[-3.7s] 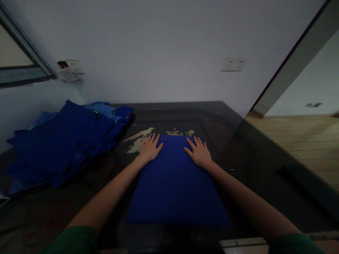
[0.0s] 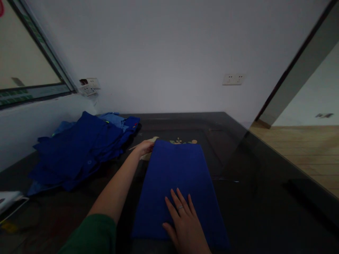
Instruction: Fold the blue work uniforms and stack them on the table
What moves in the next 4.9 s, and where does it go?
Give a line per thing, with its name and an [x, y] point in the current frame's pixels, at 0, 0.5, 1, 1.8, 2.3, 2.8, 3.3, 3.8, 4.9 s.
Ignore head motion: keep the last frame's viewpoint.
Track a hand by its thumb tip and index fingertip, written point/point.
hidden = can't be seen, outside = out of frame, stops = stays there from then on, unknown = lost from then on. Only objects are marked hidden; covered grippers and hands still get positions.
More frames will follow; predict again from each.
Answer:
folded blue work uniform: [179, 183] [179, 182] [179, 183] [178, 183] [178, 184] [178, 184] [177, 184] [191, 176] [260, 146]
left hand: [160, 143]/[158, 146] [159, 145]/[158, 147] [155, 143]/[155, 147] [157, 144]/[159, 138] [170, 151]/[167, 143] unknown
right hand: [161, 222]/[163, 198] [191, 180]/[186, 170] [198, 145]/[197, 142] [199, 146]/[196, 141] [186, 151]/[190, 144] [197, 152]/[198, 144] [214, 198]/[211, 181] [227, 184]/[219, 177] [300, 157]/[290, 153]

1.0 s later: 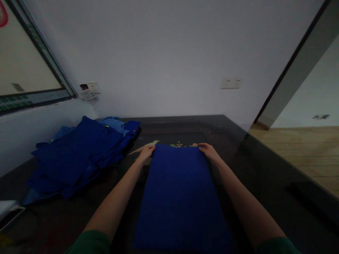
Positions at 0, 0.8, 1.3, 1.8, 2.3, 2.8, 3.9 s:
folded blue work uniform: [181, 188] [180, 189] [180, 189] [180, 189] [179, 190] [193, 182] [260, 149]
left hand: [155, 147]/[156, 152] [158, 149]/[160, 143] [171, 155]/[168, 147] unknown
right hand: [199, 149]/[198, 146] [200, 149]/[197, 145] [187, 155]/[191, 147] [198, 156]/[199, 148] [218, 205]/[213, 186] [230, 189]/[222, 182] [301, 159]/[290, 155]

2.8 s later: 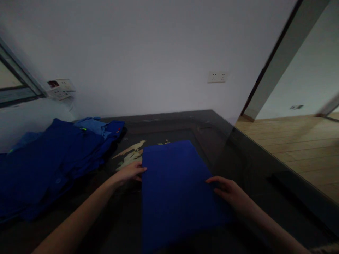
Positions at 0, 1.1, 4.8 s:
folded blue work uniform: [177, 185] [243, 144] hidden
left hand: [150, 168]/[152, 167] [255, 170]/[249, 156] unknown
right hand: [214, 190]/[206, 182] [280, 150]/[271, 147] unknown

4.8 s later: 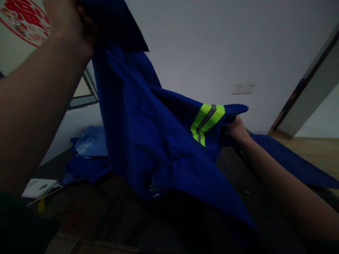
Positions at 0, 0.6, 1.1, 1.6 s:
blue work shirt with reflective stripe: hidden [158, 130] [167, 154] [174, 161]

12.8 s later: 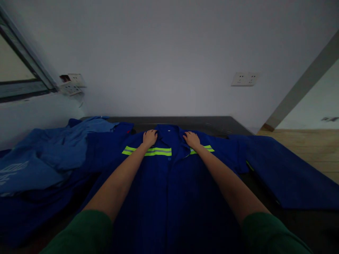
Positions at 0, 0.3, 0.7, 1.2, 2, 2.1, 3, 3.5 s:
left hand: [157, 134]/[157, 131] [159, 141]/[159, 137] [162, 147]/[160, 141] [159, 146]/[161, 140] [171, 147]/[175, 142] [172, 149]/[175, 145] [172, 141]/[175, 135] [170, 140]/[175, 135]
right hand: [184, 135]/[185, 132] [182, 138]/[184, 134] [185, 136]/[180, 133] [172, 138]/[170, 138] [177, 142]/[176, 138] [176, 142]/[176, 138] [184, 138]/[183, 136] [180, 136]/[180, 132]

